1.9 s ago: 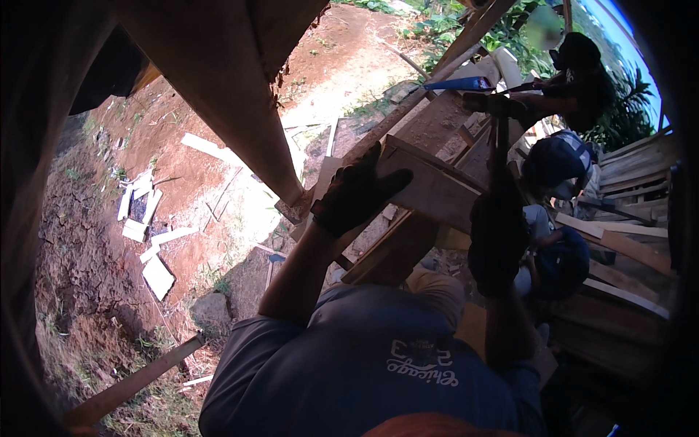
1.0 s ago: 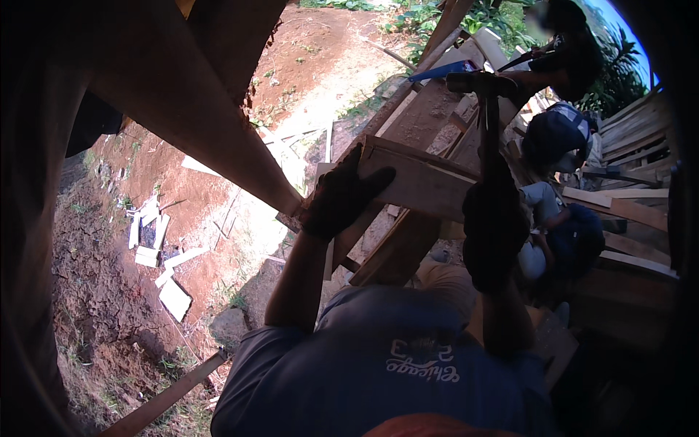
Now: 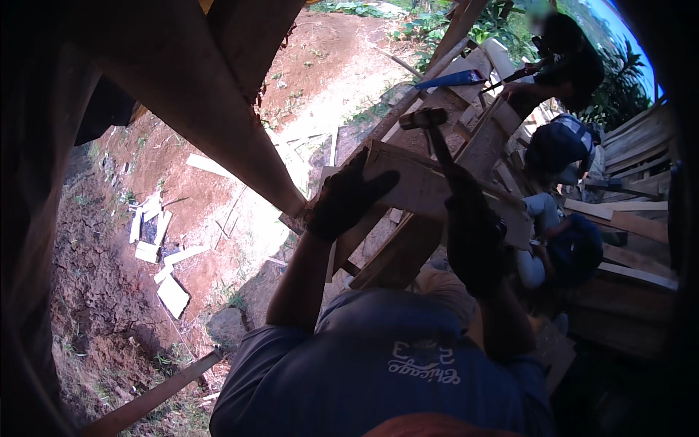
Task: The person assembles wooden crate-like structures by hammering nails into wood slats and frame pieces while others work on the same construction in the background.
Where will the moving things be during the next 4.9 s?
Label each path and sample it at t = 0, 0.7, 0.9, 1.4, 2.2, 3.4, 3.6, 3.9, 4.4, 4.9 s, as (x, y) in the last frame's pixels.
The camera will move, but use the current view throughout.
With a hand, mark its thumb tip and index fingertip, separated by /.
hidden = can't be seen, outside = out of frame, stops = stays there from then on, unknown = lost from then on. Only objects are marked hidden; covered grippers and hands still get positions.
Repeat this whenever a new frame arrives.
hammer with wooden handle: (439, 146) (419, 162) (468, 134) (457, 133) (501, 132) (443, 153) (484, 134) (458, 147) stops
left hand: (387, 181)/(367, 156) (391, 202)/(363, 153) (392, 204)/(363, 152) (396, 204)/(363, 154) (380, 195)/(365, 157) (379, 197)/(366, 156) (377, 196)/(362, 155) (381, 194)/(356, 147) (384, 195)/(366, 151) (383, 198)/(358, 155)
right hand: (449, 212)/(447, 184) (451, 218)/(448, 186) (461, 221)/(460, 194) (460, 209)/(462, 185) (476, 214)/(478, 190) (455, 222)/(452, 199) (471, 204)/(466, 186) (470, 184)/(477, 176) (467, 182)/(479, 176) (468, 185)/(470, 176)

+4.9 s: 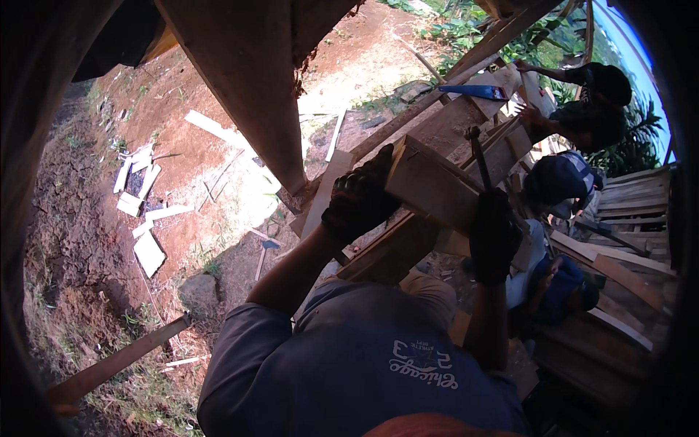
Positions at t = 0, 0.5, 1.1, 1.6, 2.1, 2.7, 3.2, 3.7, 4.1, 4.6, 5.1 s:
hammer with wooden handle: (481, 162) (475, 162) (470, 157) (491, 121) (490, 115) (482, 136) (554, 209) (531, 233) (520, 225) (527, 231) (529, 234)
slatted wooden crate: (450, 193) (457, 199) (451, 202) (447, 183) (441, 188) (436, 186) (464, 208) (461, 212) (460, 211) (454, 204) (453, 206)
left hand: (400, 196)/(386, 147) (401, 201)/(383, 153) (392, 204)/(382, 156) (413, 165)/(399, 130) (421, 143)/(414, 115) (411, 172)/(420, 111) (386, 196)/(409, 137) (360, 183)/(402, 135) (366, 185)/(404, 134) (384, 195)/(405, 135) (376, 195)/(398, 135)
right hand: (487, 203)/(490, 195) (484, 207)/(484, 197) (480, 205)/(483, 194) (500, 155)/(499, 151) (500, 148)/(501, 146) (491, 175)/(490, 170) (526, 244)/(535, 233) (492, 258)/(532, 235) (490, 258)/(521, 235) (494, 259)/(523, 242) (495, 261)/(522, 242)

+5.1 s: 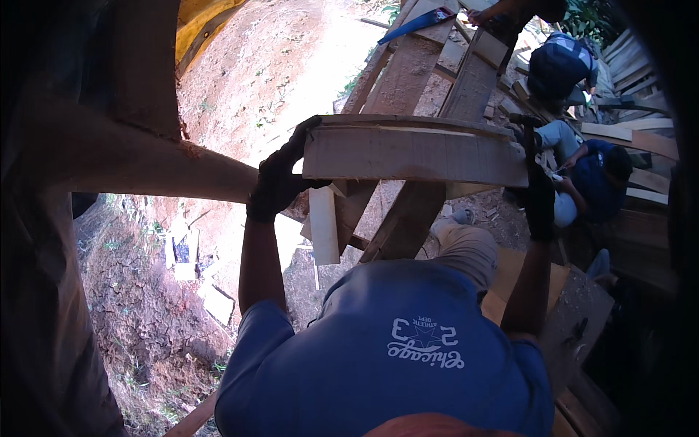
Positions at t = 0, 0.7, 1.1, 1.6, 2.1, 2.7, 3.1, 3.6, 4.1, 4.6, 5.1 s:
hammer with wooden handle: (529, 140) (529, 141) (531, 141) (530, 143) (525, 147) (527, 148) (529, 146) (538, 152) (578, 142) (449, 61) (436, 81)
slatted wooden crate: (415, 153) (416, 154) (417, 152) (416, 155) (419, 160) (417, 155) (418, 153) (419, 152) (390, 158) (384, 175) (367, 172)
left hand: (325, 183)/(313, 122) (321, 183)/(312, 123) (328, 182)/(313, 120) (323, 183)/(313, 120) (312, 180)/(313, 119) (321, 181)/(315, 119) (323, 182)/(313, 119) (337, 195)/(312, 122) (368, 158)/(328, 107) (372, 157)/(326, 110) (336, 162)/(320, 136)
right hand: (504, 185)/(525, 152) (500, 186)/(521, 153) (506, 186)/(525, 152) (505, 186)/(527, 155) (506, 185)/(529, 153) (522, 181)/(532, 162) (520, 180)/(533, 161) (524, 184)/(535, 164) (558, 168)/(560, 145) (464, 94)/(481, 88) (446, 113)/(458, 111)

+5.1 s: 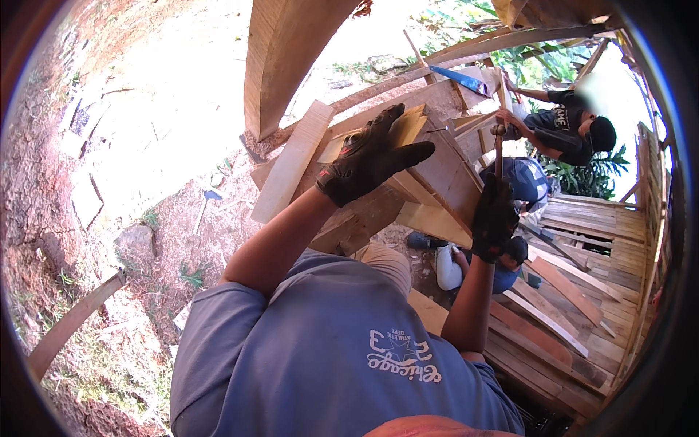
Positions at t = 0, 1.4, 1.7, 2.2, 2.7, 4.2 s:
hammer with wooden handle: (499, 155) (452, 161) (455, 160) (529, 169) (467, 154) (451, 160)
left hand: (435, 157)/(397, 112) (414, 175)/(393, 114) (415, 175)/(390, 117) (413, 177)/(391, 113) (412, 177)/(395, 115) (409, 172)/(390, 113)
right hand: (490, 179)/(492, 182) (473, 221)/(475, 204) (477, 219)/(481, 204) (484, 223)/(488, 202) (485, 218)/(489, 202) (478, 227)/(483, 201)

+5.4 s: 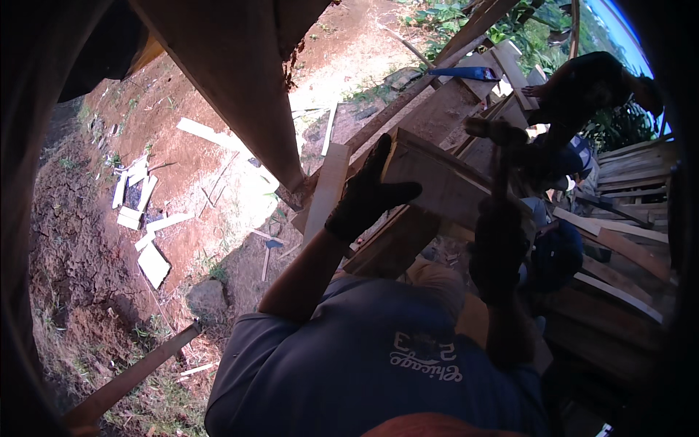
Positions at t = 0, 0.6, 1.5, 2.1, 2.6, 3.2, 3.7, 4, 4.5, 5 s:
hammer with wooden handle: (499, 164) (483, 134) (475, 133) (500, 124) (499, 142) (542, 147) (456, 155) (440, 165) (512, 140) (439, 165)
slatted wooden crate: (450, 188) (451, 188) (421, 177) (431, 192) (429, 193) (435, 184) (435, 187) (436, 185) (434, 181) (431, 181)
left hand: (411, 190)/(386, 139) (413, 188)/(380, 140) (460, 233)/(472, 218) (392, 208)/(363, 173) (471, 274)/(484, 252) (481, 228)/(488, 199) (478, 222)/(488, 199) (472, 220)/(484, 194) (471, 220)/(480, 194) (475, 221)/(486, 196)
right hand: (482, 222)/(483, 203) (490, 193)/(493, 174) (478, 177)/(478, 167) (500, 177)/(503, 173) (493, 183)/(496, 182) (514, 205)/(520, 187) (484, 228)/(487, 204) (482, 229)/(481, 202) (494, 226)/(496, 196) (489, 225)/(486, 195)

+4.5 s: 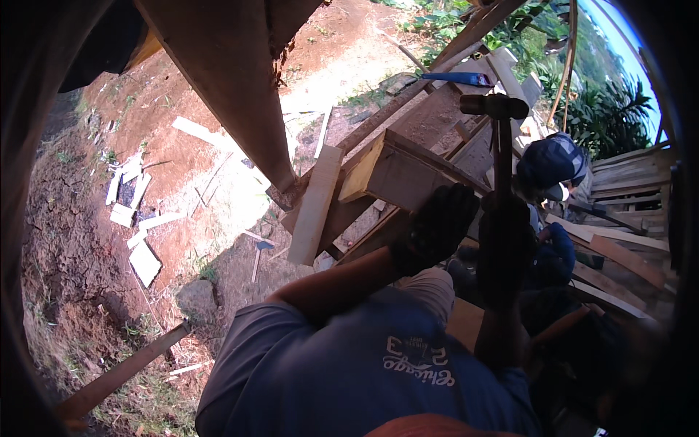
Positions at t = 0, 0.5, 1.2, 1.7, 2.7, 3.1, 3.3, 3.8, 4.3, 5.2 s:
hammer with wooden handle: (501, 145) (428, 169) (433, 162) (541, 161) (495, 157) (432, 167) (534, 148) (453, 153) (540, 150) (526, 138)
right hand: (482, 230)/(484, 200) (477, 230)/(475, 200) (485, 222)/(493, 195) (484, 224)/(507, 198) (499, 220)/(506, 204) (478, 229)/(478, 203) (498, 220)/(509, 190) (509, 220)/(517, 195) (513, 221)/(517, 215) (500, 223)/(506, 206)

